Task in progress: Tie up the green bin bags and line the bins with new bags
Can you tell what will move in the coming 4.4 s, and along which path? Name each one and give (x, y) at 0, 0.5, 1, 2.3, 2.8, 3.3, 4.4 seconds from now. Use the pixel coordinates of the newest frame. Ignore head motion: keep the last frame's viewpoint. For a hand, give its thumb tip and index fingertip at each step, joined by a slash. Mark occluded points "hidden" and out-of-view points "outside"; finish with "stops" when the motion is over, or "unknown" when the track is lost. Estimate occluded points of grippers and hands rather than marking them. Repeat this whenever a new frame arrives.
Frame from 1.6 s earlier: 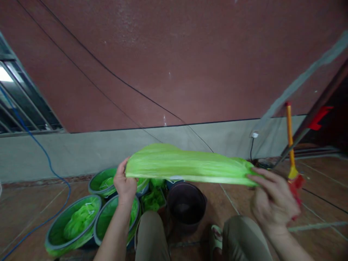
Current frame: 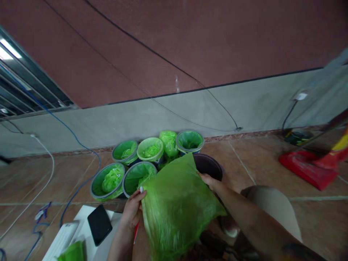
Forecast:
green plastic bin bag: (178, 205) (182, 192) (182, 182) (201, 174) (204, 172) (202, 171) (207, 174)
left hand: (148, 194)/(146, 189) (141, 182)/(136, 169) (136, 172)/(137, 170) (198, 157)/(195, 158) (201, 175)/(200, 170) (187, 156)/(189, 157) (183, 157)/(185, 158)
right hand: (197, 171)/(196, 175) (215, 156)/(209, 148) (219, 154)/(217, 156) (200, 163)/(200, 161) (205, 167)/(205, 167) (209, 176)/(207, 170) unknown

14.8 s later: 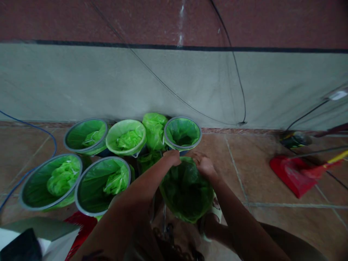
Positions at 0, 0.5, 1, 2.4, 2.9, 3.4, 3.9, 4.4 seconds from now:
left hand: (181, 163)/(178, 156) (176, 158)/(174, 155) (181, 151)/(180, 154) (181, 152)/(179, 157) (179, 164)/(180, 161) (180, 161)/(178, 149) (180, 158)/(179, 159) (182, 158)/(179, 156)
right hand: (195, 160)/(192, 155) (204, 166)/(203, 165) (204, 154)/(201, 152) (209, 155)/(207, 154) (205, 163)/(203, 162) (208, 173)/(220, 168) (199, 159)/(197, 160) (211, 177)/(213, 175)

